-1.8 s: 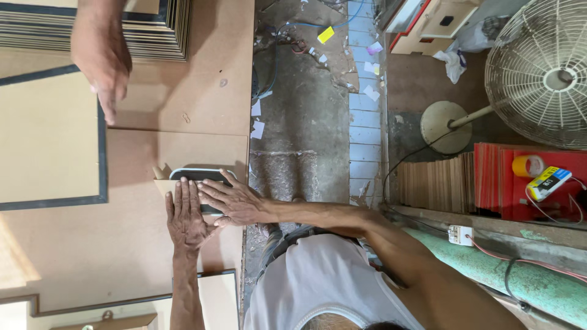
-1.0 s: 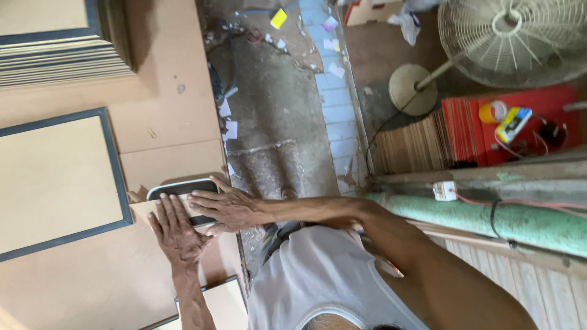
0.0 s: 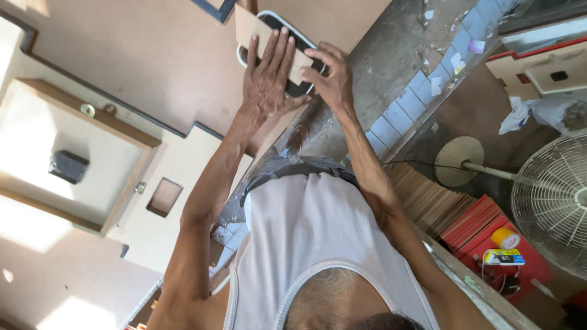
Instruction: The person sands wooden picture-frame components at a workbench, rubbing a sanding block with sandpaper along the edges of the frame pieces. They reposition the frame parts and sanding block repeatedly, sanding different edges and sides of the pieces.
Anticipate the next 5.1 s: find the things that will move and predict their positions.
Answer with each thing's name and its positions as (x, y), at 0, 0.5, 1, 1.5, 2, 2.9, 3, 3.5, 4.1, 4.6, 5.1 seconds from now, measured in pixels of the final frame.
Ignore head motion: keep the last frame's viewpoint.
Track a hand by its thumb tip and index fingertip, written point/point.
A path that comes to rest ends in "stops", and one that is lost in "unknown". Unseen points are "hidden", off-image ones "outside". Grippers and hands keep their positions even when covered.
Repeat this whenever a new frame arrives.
brown paper tape strip: (268, 48) (266, 53) (250, 52) (254, 51) (270, 53) (315, 80) (316, 79) (326, 66) (228, 202) (161, 165) (155, 164)
left hand: (308, 101)/(286, 41) (310, 105)/(280, 45) (298, 104)/(267, 44) (303, 109)/(274, 47) (315, 102)/(290, 40) (310, 72)/(276, 32) (306, 55)/(273, 25) (315, 41)/(282, 12) (235, 205)/(223, 197) (143, 202)/(141, 208) (131, 203)/(125, 209)
right hand: (301, 74)/(308, 54) (293, 78)/(304, 71) (279, 71)/(289, 62) (284, 68)/(290, 71) (299, 73)/(309, 69) (348, 105)/(352, 105) (349, 105)/(348, 99) (362, 87)/(362, 81) (246, 195)/(245, 184) (185, 122)/(186, 116) (182, 120)/(183, 113)

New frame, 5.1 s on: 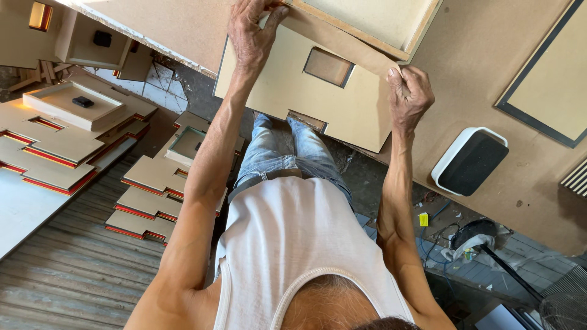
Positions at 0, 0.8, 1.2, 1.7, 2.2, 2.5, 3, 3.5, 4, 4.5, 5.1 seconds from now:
brown paper tape strip: (339, 39) (332, 43) (331, 42) (333, 41) (368, 50) (336, 36) (328, 37) (329, 40) (342, 36) (453, 25) (453, 25)
red and gold clock frame with beige back: (339, 41) (339, 41) (339, 41) (339, 41) (339, 41) (339, 41) (339, 41) (339, 41) (339, 41) (339, 41) (346, 5)
left hand: (287, 10)/(279, 3) (278, 12)/(271, 11) (276, 13)/(269, 11) (282, 14)/(274, 12) (289, 11)/(280, 3) (301, 21)/outside (283, 18)/outside (296, 45)/(311, 25) (302, 77)/(308, 34) (334, 58)/(346, 31) (368, 69)/(374, 63)
right hand: (393, 70)/(398, 69) (389, 70)/(394, 70) (388, 67)/(395, 64) (382, 65)/(408, 42) (310, 27)/(316, 0) (369, 55)/(383, 37) (377, 67)/(384, 50) (348, 78)/(355, 58) (341, 95)/(352, 62) (367, 86)/(378, 75) (379, 86)/(392, 75)

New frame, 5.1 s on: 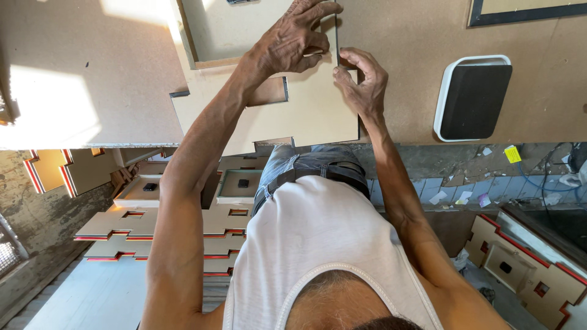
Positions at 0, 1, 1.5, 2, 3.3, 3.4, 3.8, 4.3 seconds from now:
brown paper tape strip: (229, 70) (229, 70) (229, 70) (234, 77) (271, 55) (267, 58) (276, 51) (280, 51)
red and gold clock frame with beige back: (252, 32) (255, 45) (261, 45) (270, 49) (276, 32) stops
left hand: (319, 60)/(323, 52) (326, 46)/(325, 37) (277, 29)/(278, 20) (223, 64)/(198, 44) (205, 70)/(196, 39) (186, 83)/(184, 46) (222, 53)/(209, 34) (228, 54)/(201, 36)
right hand: (336, 70)/(342, 54) (356, 63)/(363, 50) (323, 63)/(335, 37) (331, 46)/(335, 33) (344, 37)/(347, 31) (354, 28)/(356, 19) (338, 42)/(352, 16) (341, 47)/(352, 21)

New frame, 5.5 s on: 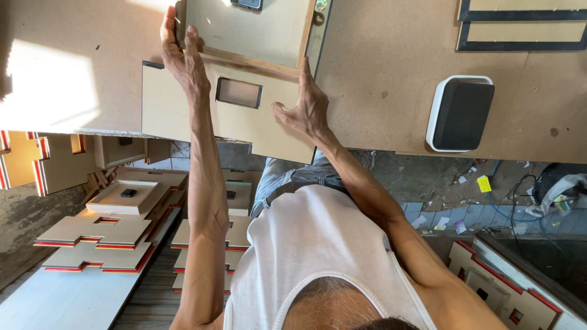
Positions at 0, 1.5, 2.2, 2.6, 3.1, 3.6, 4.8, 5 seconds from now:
brown paper tape strip: (249, 70) (287, 144) (283, 220) hidden hidden hidden hidden hidden
red and gold clock frame with beige back: (248, 18) (239, 85) (230, 189) (289, 185) (309, 184) (316, 213) (295, 255) (304, 253)
left hand: (192, 24)/(168, 1) (249, 154)/(211, 163) (257, 240)/(227, 272) (287, 220)/(271, 226) (308, 221)/(300, 225) (343, 281)/(344, 280) (377, 251)/(378, 249) (386, 249)/(387, 246)
right hand: (277, 103)/(310, 58) (314, 181)/(292, 173) (338, 222)/(308, 230) (353, 226)/(331, 219) (361, 217)/(346, 211) (332, 234)/(329, 238) (302, 300)/(303, 303) (308, 281)/(303, 286)

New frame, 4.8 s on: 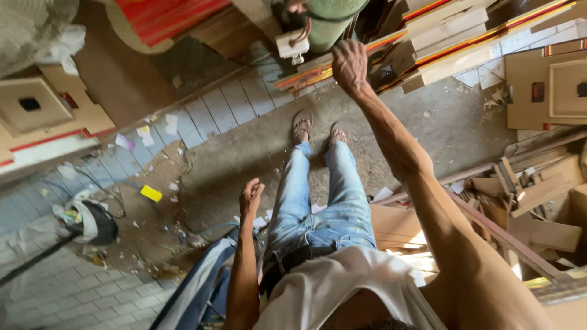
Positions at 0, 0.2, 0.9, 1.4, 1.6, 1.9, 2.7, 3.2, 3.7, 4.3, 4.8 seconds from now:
red and gold clock frame with beige back: (335, 66) (321, 73) stops
red and gold clock frame with beige back: (30, 105) (30, 105) (30, 105) (30, 105) (30, 105) (15, 105) (65, 133) (122, 200) (125, 239) (292, 312) outside
left hand: (267, 172)/(260, 166) (262, 184)/(256, 178) (146, 238)/(150, 233) (148, 235)/(157, 231) (106, 233)/(117, 228) (80, 223)/(90, 218) (142, 237)/(148, 232) (176, 266)/(181, 263) (243, 262)/(231, 260) (485, 280)/(465, 261) unknown
right hand: (327, 44)/(324, 37) (333, 83)/(336, 70) (156, 171)/(155, 162) outside outside outside outside outside/(2, 195) outside outside outside

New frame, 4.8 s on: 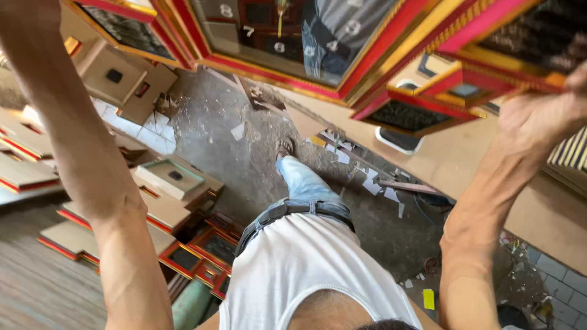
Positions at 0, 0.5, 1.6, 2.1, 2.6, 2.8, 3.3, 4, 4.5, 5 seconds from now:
red and gold clock frame with beige back: (280, 27) (341, 9) outside stops
curled brown paper tape strip: hidden hidden hidden hidden hidden outside (357, 99) (353, 122) (378, 129) (382, 161)
right hand: (564, 78)/(569, 80) (484, 58)/(488, 50) (355, 54)/(364, 35) (341, 36)/(349, 21) (293, 15)/outside (286, 35)/(301, 9) (344, 113)/(369, 99) (363, 142)/(371, 136) (386, 147)/(387, 146) (382, 159)/(395, 172)

